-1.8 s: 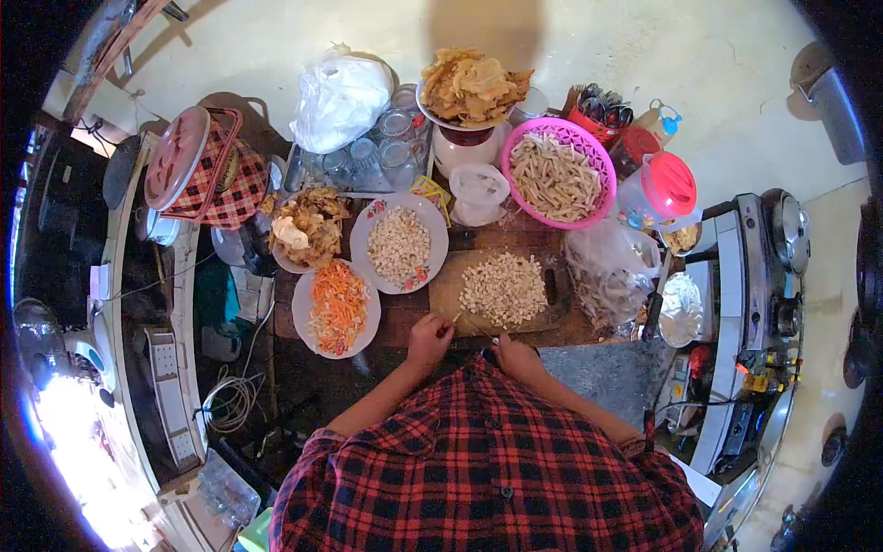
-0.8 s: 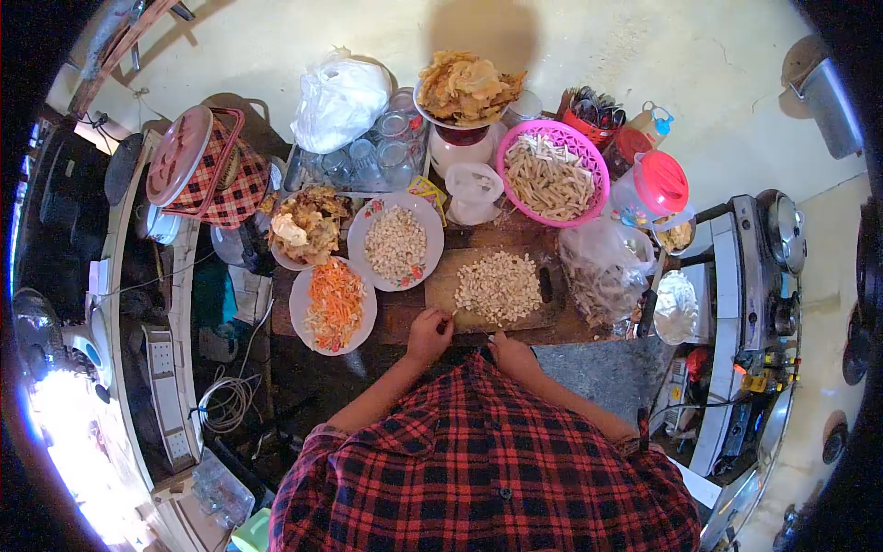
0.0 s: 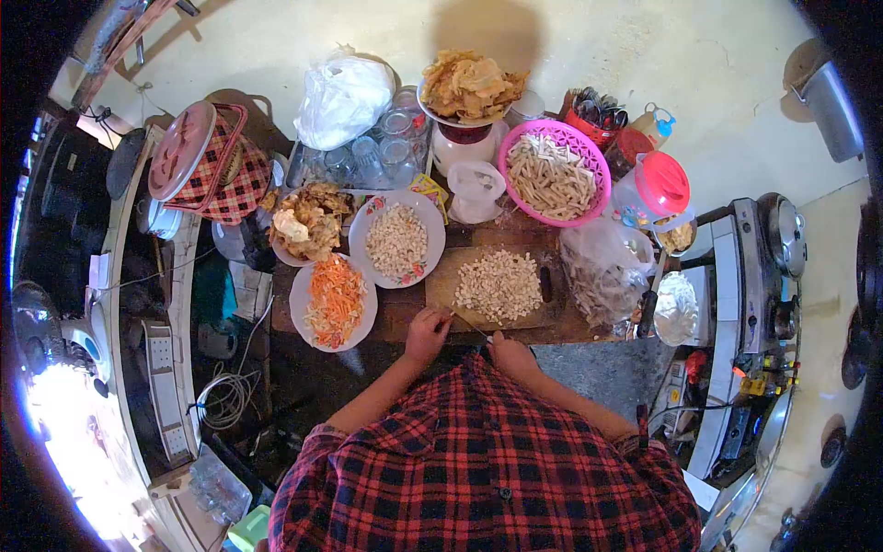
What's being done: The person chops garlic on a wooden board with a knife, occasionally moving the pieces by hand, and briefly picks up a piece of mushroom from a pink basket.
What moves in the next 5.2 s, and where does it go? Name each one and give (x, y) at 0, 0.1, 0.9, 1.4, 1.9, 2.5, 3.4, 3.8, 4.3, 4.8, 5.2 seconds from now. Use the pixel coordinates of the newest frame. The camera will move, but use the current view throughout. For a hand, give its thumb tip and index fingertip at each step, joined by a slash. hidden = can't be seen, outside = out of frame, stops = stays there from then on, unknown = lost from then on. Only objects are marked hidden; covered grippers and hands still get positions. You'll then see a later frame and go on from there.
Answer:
kitchen knife: (475, 327) (473, 326) (471, 329) (470, 329) (467, 329) (550, 275) (582, 289) (597, 290) (564, 275) (561, 247) (556, 244)
wooden cutting board: (491, 288) (491, 288) (491, 288) (491, 288) (491, 288) (501, 289) (507, 309) (509, 302) (472, 279) (460, 255) (458, 254)
pile of diced pale pieces: (498, 284) (498, 284) (498, 284) (498, 284) (498, 284) (501, 286) (513, 308) (513, 304) (472, 273) (467, 251) (466, 247)
left hand: (448, 321)/(444, 319) (450, 321)/(445, 319) (447, 322)/(444, 320) (447, 325)/(443, 322) (447, 325)/(444, 322) (463, 308)/(454, 288) (457, 319)/(443, 306) (452, 306)/(437, 297) (415, 243)/(397, 240) (482, 290)/(421, 235) (471, 274)/(420, 229)
right hand: (488, 345)/(499, 341) (488, 345)/(499, 341) (485, 349)/(496, 344) (486, 350)/(497, 345) (486, 350)/(496, 345) (553, 300)/(565, 296) (566, 319)/(581, 312) (568, 324)/(584, 322) (530, 312)/(548, 311) (521, 284)/(539, 289) (518, 283)/(536, 286)

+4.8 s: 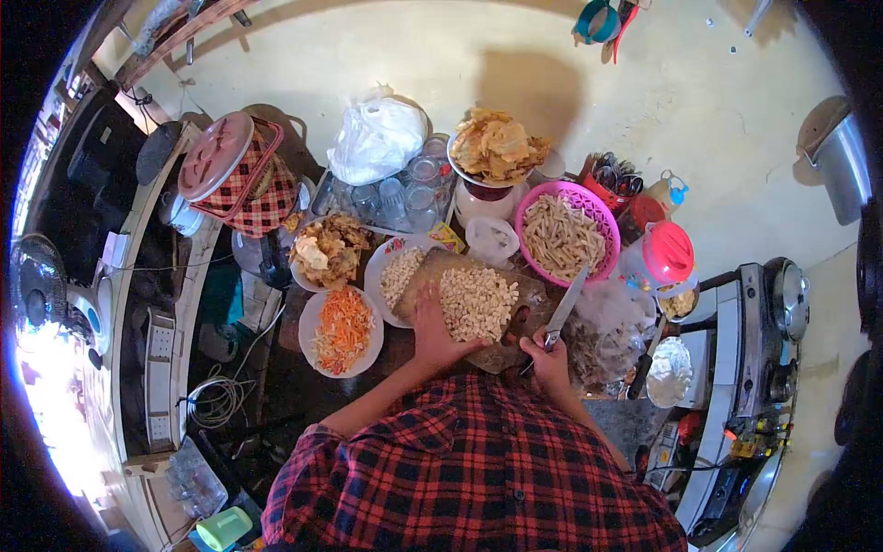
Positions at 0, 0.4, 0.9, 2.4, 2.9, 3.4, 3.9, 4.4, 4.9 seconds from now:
pile of diced pale pieces: (476, 304) (475, 299) (474, 296) (419, 278) (415, 282) (412, 280) (421, 276) (420, 268) (419, 269)
left hand: (485, 341)/(435, 283) (477, 325)/(435, 277) (476, 318)/(437, 279) (466, 296)/(471, 284) (464, 268)/(463, 259) (472, 277)/(474, 257) (442, 291)/(424, 261) (419, 275)/(406, 250) (409, 288)/(395, 266)

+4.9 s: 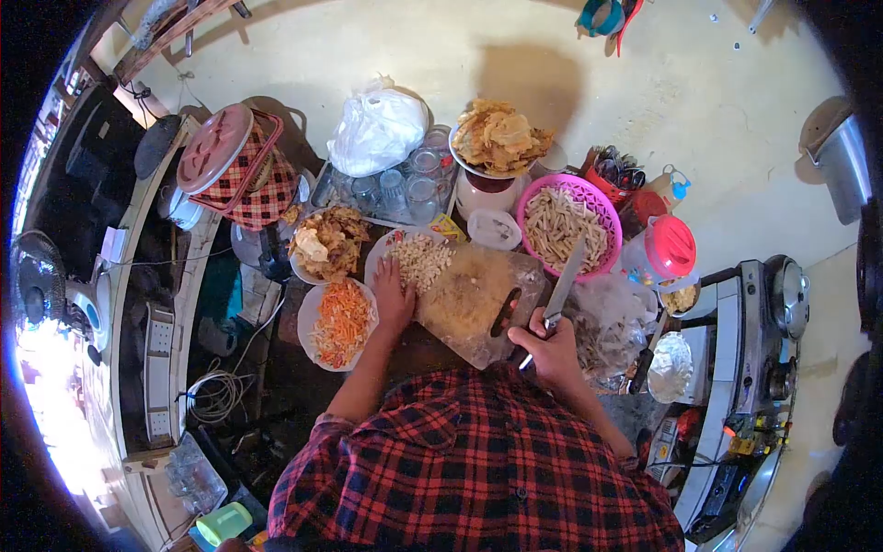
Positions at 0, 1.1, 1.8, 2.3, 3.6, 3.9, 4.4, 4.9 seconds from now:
kitchen knife: (561, 288) (656, 350) (594, 357) (560, 329) (636, 301) (560, 340) (524, 354) (516, 357)
wooden cutting board: (480, 301) (541, 322) (505, 347) (496, 334) stops
pale food strip: hidden hidden hidden hidden hidden (500, 311) (503, 339) (502, 337)
left hand: (409, 280)/(395, 258) (431, 286)/(407, 258) (439, 312)/(431, 283) (486, 341)/(493, 317) (580, 248)/(582, 238) (501, 317)/(498, 308) (501, 342)/(501, 335) (497, 348)/(501, 341)
right hand: (513, 334)/(543, 337) (586, 378)/(613, 382) (569, 377)/(579, 382) (567, 357)/(573, 348) (640, 336)/(628, 344) (563, 363)/(567, 367) (528, 377)/(533, 382) (519, 379)/(526, 384)

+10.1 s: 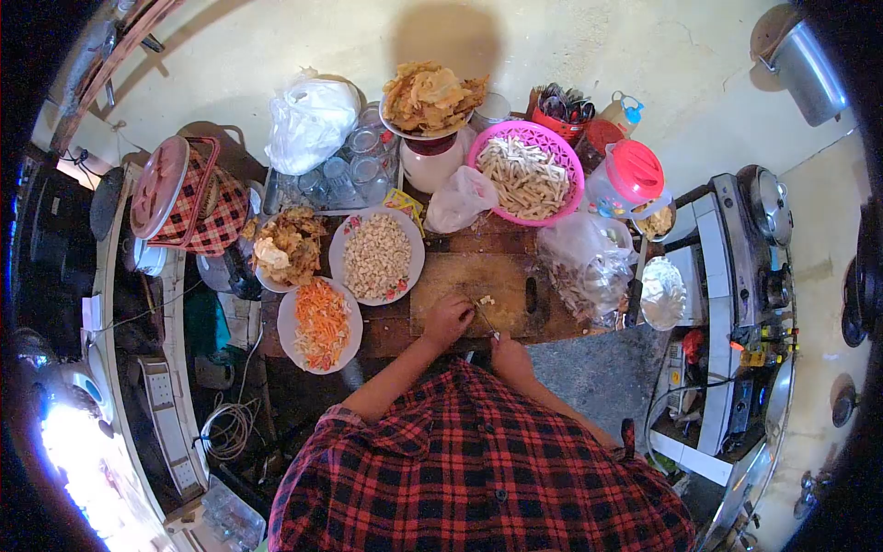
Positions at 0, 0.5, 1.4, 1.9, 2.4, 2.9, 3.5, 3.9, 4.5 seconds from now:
kitchen knife: (486, 320) (500, 317) (559, 294) (508, 320) (491, 323) (487, 322) (480, 316) stops
left hand: (472, 312)/(471, 306) (483, 307)/(483, 300) (533, 183)/(532, 176) (459, 303)/(457, 299) (457, 314)/(461, 306) (457, 314)/(460, 305) (458, 313)/(461, 304) (455, 311)/(456, 305) (453, 308)/(450, 304)
right hand: (493, 340)/(504, 340) (508, 335)/(515, 337) (568, 318)/(570, 321) (516, 332)/(524, 334) (499, 338)/(508, 337) (494, 341)/(505, 341) (487, 337)/(497, 337) stops

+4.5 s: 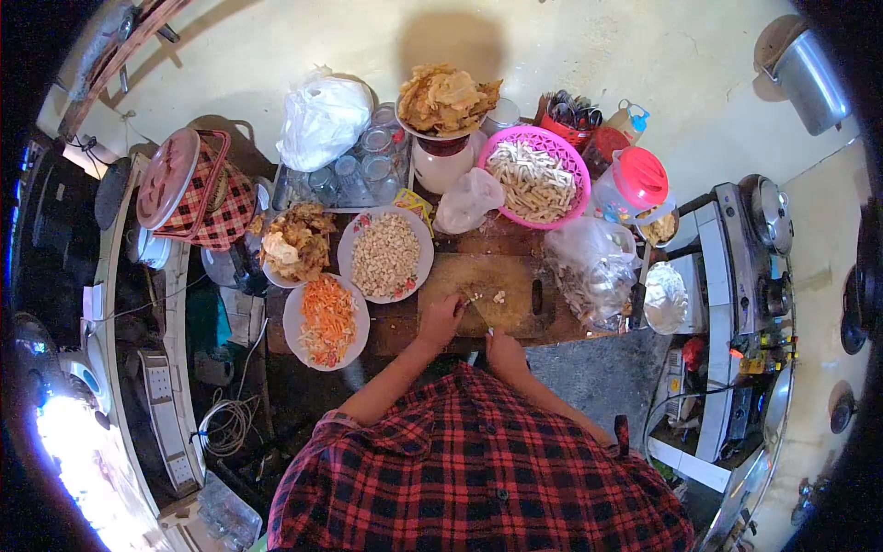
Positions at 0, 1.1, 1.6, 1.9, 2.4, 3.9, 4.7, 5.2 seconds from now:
kitchen knife: (481, 316) (476, 317) (473, 319) (502, 316) (550, 298) (495, 320) stops
left hand: (461, 308)/(458, 303) (461, 309)/(457, 304) (459, 308)/(454, 304) (477, 304)/(471, 299) (535, 199)/(531, 192) (471, 314)/(469, 307) stops
right hand: (487, 335)/(498, 336) (483, 338)/(494, 338) (481, 339)/(491, 339) (508, 336)/(516, 337) (557, 322)/(560, 324) (503, 339)/(512, 341) stops

